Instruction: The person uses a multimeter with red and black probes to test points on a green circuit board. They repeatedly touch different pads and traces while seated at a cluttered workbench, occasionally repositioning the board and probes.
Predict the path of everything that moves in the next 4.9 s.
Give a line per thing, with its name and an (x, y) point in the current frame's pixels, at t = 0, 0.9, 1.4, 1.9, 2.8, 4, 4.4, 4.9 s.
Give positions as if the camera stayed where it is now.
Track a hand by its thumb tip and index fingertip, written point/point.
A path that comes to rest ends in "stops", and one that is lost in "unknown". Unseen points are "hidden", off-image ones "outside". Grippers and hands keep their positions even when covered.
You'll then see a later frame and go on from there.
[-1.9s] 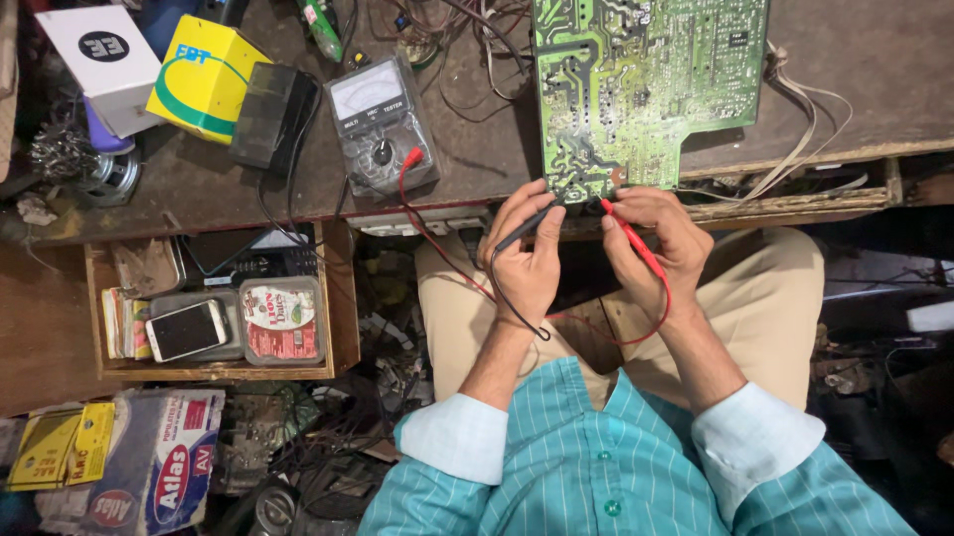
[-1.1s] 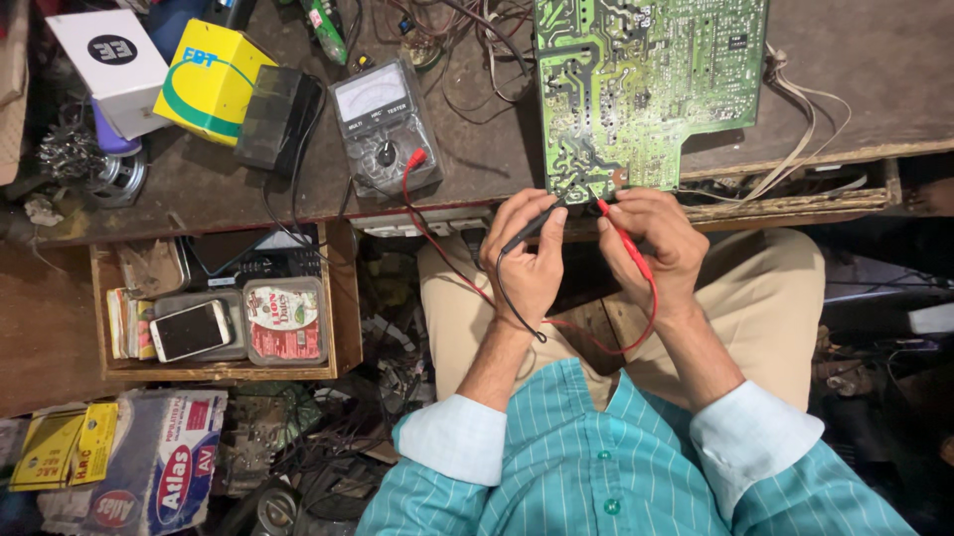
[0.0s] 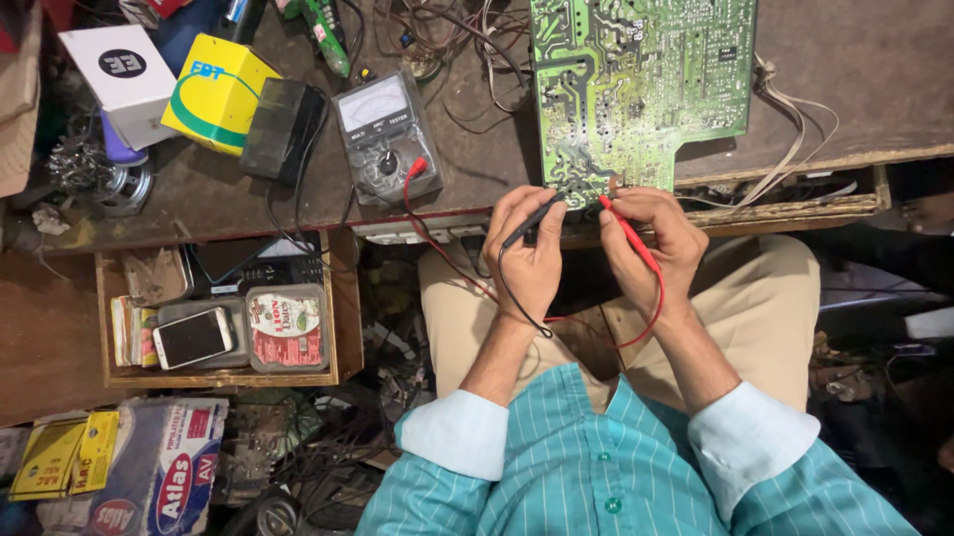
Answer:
red multimeter probe: (630, 235) (623, 236) (626, 231) (666, 256) (639, 240) (609, 231) (604, 234) (619, 227)
black multimeter probe: (532, 220) (538, 226) (536, 221) (547, 248) (508, 230) (511, 213) stops
left hand: (559, 205)/(548, 195) (559, 207)/(549, 195) (561, 205)/(549, 193) (567, 232)/(554, 218) (531, 215)/(526, 200) (543, 198)/(539, 189) stops
right hand: (607, 210)/(620, 207) (601, 210)/(611, 209) (605, 211)/(617, 205) (649, 243)/(663, 229) (614, 225)/(626, 212) (585, 214)/(594, 206) (580, 217)/(587, 210) (594, 212)/(605, 202)

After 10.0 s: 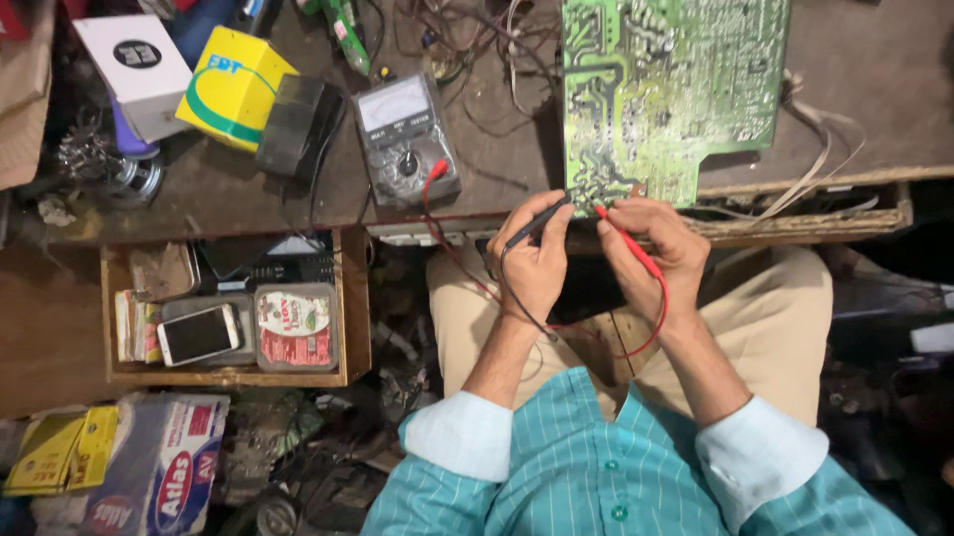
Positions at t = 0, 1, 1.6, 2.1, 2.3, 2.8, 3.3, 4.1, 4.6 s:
red multimeter probe: (629, 241) (635, 234) (628, 233) (626, 236) (624, 235) (655, 252) stops
right hand: (605, 226)/(613, 219) (612, 218)/(619, 207) (604, 213)/(612, 203) (605, 217)/(611, 209) (602, 216)/(611, 211) (633, 224)/(643, 224) (630, 227)/(640, 223) (630, 227)/(641, 221) (635, 221)/(646, 217)

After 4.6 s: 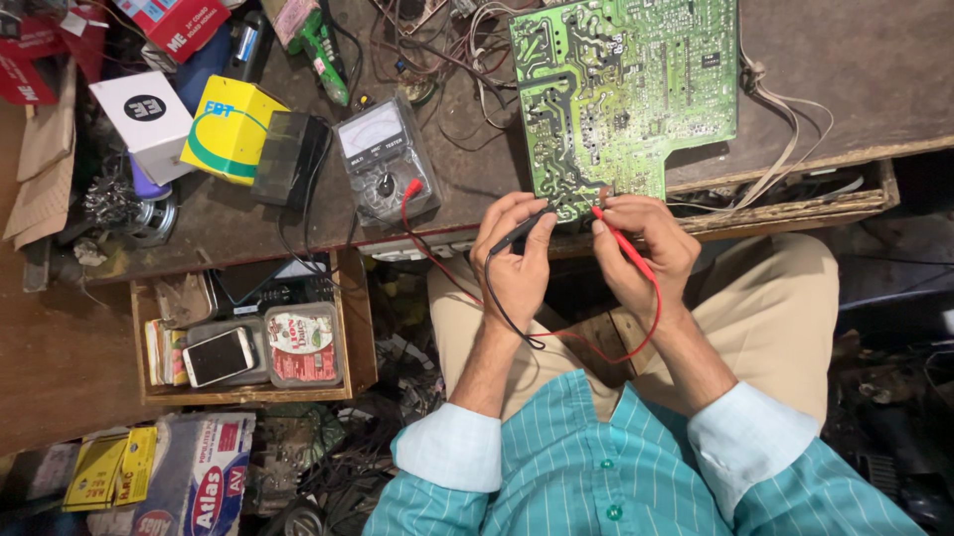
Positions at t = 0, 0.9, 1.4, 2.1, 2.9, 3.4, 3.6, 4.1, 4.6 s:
red multimeter probe: (623, 243) (606, 247) (626, 248) (622, 248) (617, 250) (635, 236) (636, 237) (638, 210) (631, 218)
black multimeter probe: (519, 231) (531, 234) (525, 239) (525, 241) (528, 243) (537, 250) (542, 249) stops
left hand: (549, 215)/(539, 205) (553, 220)/(543, 207) (549, 223)/(540, 211) (549, 227)/(541, 214) (550, 229)/(543, 214) (561, 238)/(550, 221) stops
right hand: (600, 218)/(609, 214) (586, 223)/(595, 220) (602, 228)/(611, 222) (599, 229)/(608, 225) (595, 232)/(604, 226) (609, 218)/(616, 209) (611, 219)/(616, 209) (611, 211)/(612, 190) (602, 220)/(600, 204)

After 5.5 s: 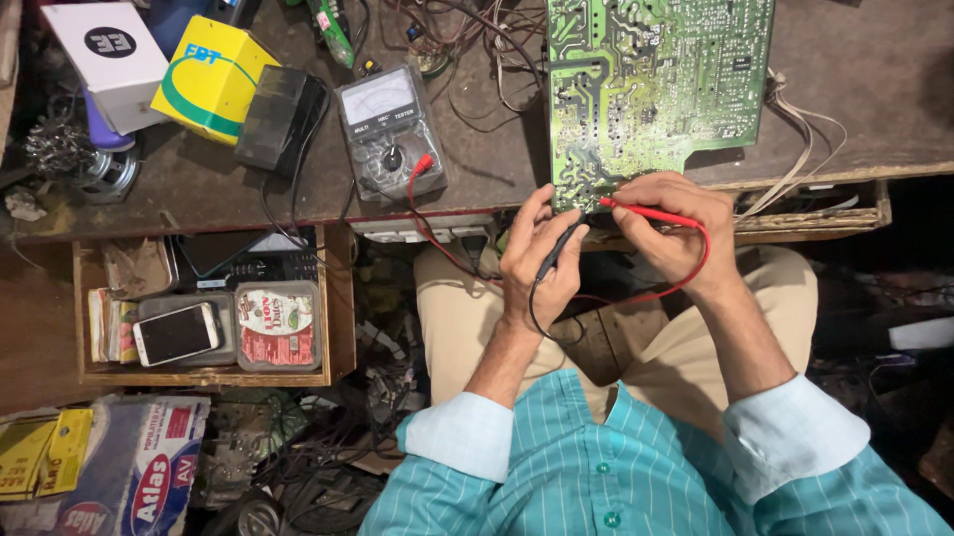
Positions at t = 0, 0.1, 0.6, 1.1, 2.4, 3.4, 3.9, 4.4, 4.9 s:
red multimeter probe: (650, 213) (649, 214) (649, 216) (661, 209) (625, 239) (642, 264) (606, 319) (527, 228) (538, 225)
black multimeter probe: (559, 247) (557, 248) (558, 249) (540, 230) (547, 231) (585, 299) (578, 377) (702, 270) (693, 276)
left hand: (581, 231)/(572, 212) (581, 231)/(572, 212) (582, 230)/(573, 211) (568, 211)/(555, 199) (570, 214)/(560, 200) (610, 285)/(601, 270) (593, 301)/(607, 267) (572, 218)/(566, 195) (569, 211)/(559, 198)
right hand: (621, 213)/(621, 198) (621, 214)/(621, 200) (623, 215)/(623, 203) (632, 200)/(634, 187) (608, 220)/(614, 215) (626, 249)/(632, 230) (616, 352)/(624, 283) (657, 245)/(659, 235) (666, 242)/(671, 223)

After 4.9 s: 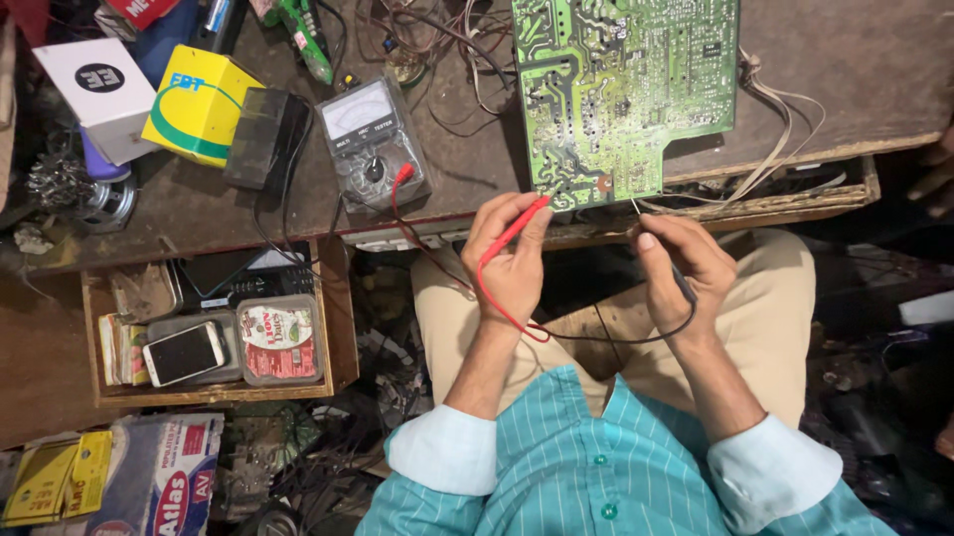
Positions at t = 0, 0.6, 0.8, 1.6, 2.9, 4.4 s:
red multimeter probe: (516, 228) (525, 217) (520, 216) (520, 222) (505, 205) (499, 151)
black multimeter probe: (672, 268) (680, 242) (686, 242) (676, 239) (674, 235) (603, 163)
left hand: (545, 212)/(535, 200) (556, 201)/(545, 189) (550, 201)/(540, 190) (550, 205)/(542, 195) (534, 185)/(526, 173) (520, 124)/(520, 121)
right hand: (644, 236)/(647, 217) (656, 215)/(670, 200) (658, 217)/(674, 199) (646, 218)/(654, 213) (640, 222)/(652, 211) (571, 137)/(584, 137)

